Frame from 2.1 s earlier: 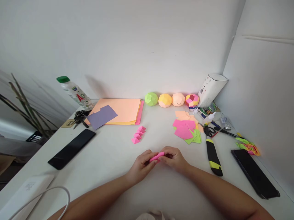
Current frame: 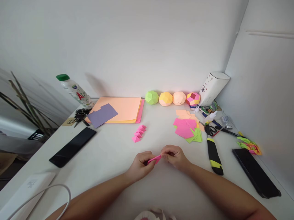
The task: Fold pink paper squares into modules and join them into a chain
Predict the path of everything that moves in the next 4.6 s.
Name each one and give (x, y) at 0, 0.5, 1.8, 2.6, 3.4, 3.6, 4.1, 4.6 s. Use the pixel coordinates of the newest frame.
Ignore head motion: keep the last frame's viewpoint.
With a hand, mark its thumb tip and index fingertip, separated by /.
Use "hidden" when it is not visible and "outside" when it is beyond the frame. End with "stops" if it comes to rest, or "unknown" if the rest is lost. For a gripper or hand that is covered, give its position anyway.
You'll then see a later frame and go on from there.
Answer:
left hand: (156, 160)/(157, 166) (157, 158)/(158, 161) (155, 156)/(155, 160) (157, 159)/(154, 164) (154, 156)/(152, 160) (154, 156)/(151, 160) (155, 155)/(151, 160) (153, 151)/(151, 155)

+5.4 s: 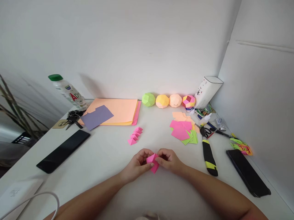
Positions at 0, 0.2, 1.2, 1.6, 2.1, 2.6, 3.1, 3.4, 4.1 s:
left hand: (153, 162)/(151, 157) (152, 159)/(147, 158) (153, 161)/(157, 157) (153, 160)/(157, 161) (153, 161)/(158, 161) (153, 160)/(155, 166) (154, 158)/(156, 158) (154, 158)/(153, 156) (152, 157)/(149, 161)
right hand: (156, 159)/(158, 162) (155, 160)/(159, 163) (156, 159)/(159, 157) (156, 159)/(158, 159) (156, 158)/(157, 159) (159, 154)/(156, 159) (157, 156)/(156, 159) (156, 158)/(152, 158) (156, 159)/(153, 162)

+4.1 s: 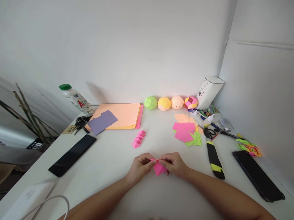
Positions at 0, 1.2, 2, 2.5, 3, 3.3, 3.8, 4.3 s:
left hand: (156, 160)/(154, 164) (154, 164)/(152, 166) (155, 162)/(152, 165) (151, 153)/(150, 157) (152, 155)/(150, 153) (154, 157)/(149, 156) (157, 162)/(158, 156) (156, 163)/(158, 156)
right hand: (160, 162)/(157, 165) (159, 163)/(158, 167) (163, 163)/(164, 165) (162, 157)/(163, 159) (161, 159)/(160, 159) (160, 161)/(159, 159) stops

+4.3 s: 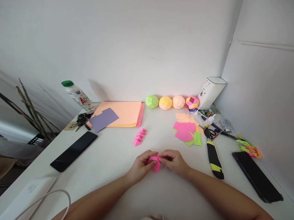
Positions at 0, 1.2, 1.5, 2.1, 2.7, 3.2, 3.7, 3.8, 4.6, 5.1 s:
small folded pink paper: (156, 162) (157, 165) (157, 164) (158, 167) (157, 165) (156, 152) (157, 158) (157, 158) (157, 161) (157, 161)
left hand: (156, 161)/(158, 155) (157, 160)/(159, 163) (156, 160)/(159, 162) (157, 161)/(154, 169) (156, 159)/(150, 167) (154, 155)/(153, 159) (155, 155)/(152, 152) (155, 156)/(151, 151) (157, 160)/(156, 158) (157, 161)/(157, 157)
right hand: (160, 160)/(157, 158) (160, 159)/(158, 161) (159, 159)/(158, 162) (160, 163)/(162, 165) (159, 161)/(161, 164) (160, 160)/(161, 161) (161, 158)/(161, 158) (161, 157)/(161, 155) (160, 160)/(158, 158) (160, 160)/(159, 159)

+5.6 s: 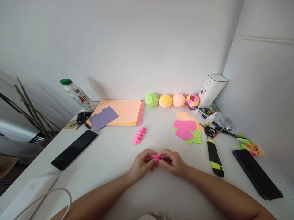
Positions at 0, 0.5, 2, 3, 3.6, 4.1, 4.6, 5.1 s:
small folded pink paper: (157, 158) (159, 158) (158, 160) (159, 164) (158, 157) (155, 155) stops
left hand: (158, 158)/(157, 158) (158, 158)/(161, 160) (157, 158)/(160, 162) (159, 160)/(153, 166) (153, 154)/(148, 171) (153, 152)/(154, 160) (154, 153)/(154, 161) (155, 154)/(156, 162)
right hand: (160, 162)/(158, 158) (160, 159)/(160, 159) (160, 159)/(160, 161) (162, 161)/(163, 165) (162, 155)/(162, 158) (161, 161)/(157, 156) (161, 160)/(158, 156) (160, 161)/(158, 162)

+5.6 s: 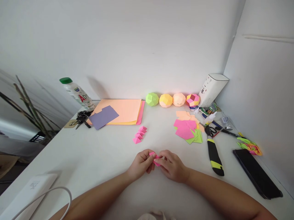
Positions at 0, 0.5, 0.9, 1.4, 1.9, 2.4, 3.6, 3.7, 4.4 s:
left hand: (156, 153)/(155, 160) (158, 155)/(157, 162) (158, 157)/(161, 159) (157, 158)/(161, 161) (156, 157)/(158, 153) (158, 160)/(160, 157) (160, 158)/(157, 164) (159, 158)/(156, 164) (156, 153)/(153, 161)
right hand: (161, 163)/(155, 162) (160, 163)/(156, 166) (161, 159)/(159, 162) (159, 158)/(162, 159) (159, 157)/(158, 159) (159, 157)/(161, 160) (162, 160)/(163, 162) (163, 161)/(164, 162) (165, 158)/(166, 159)

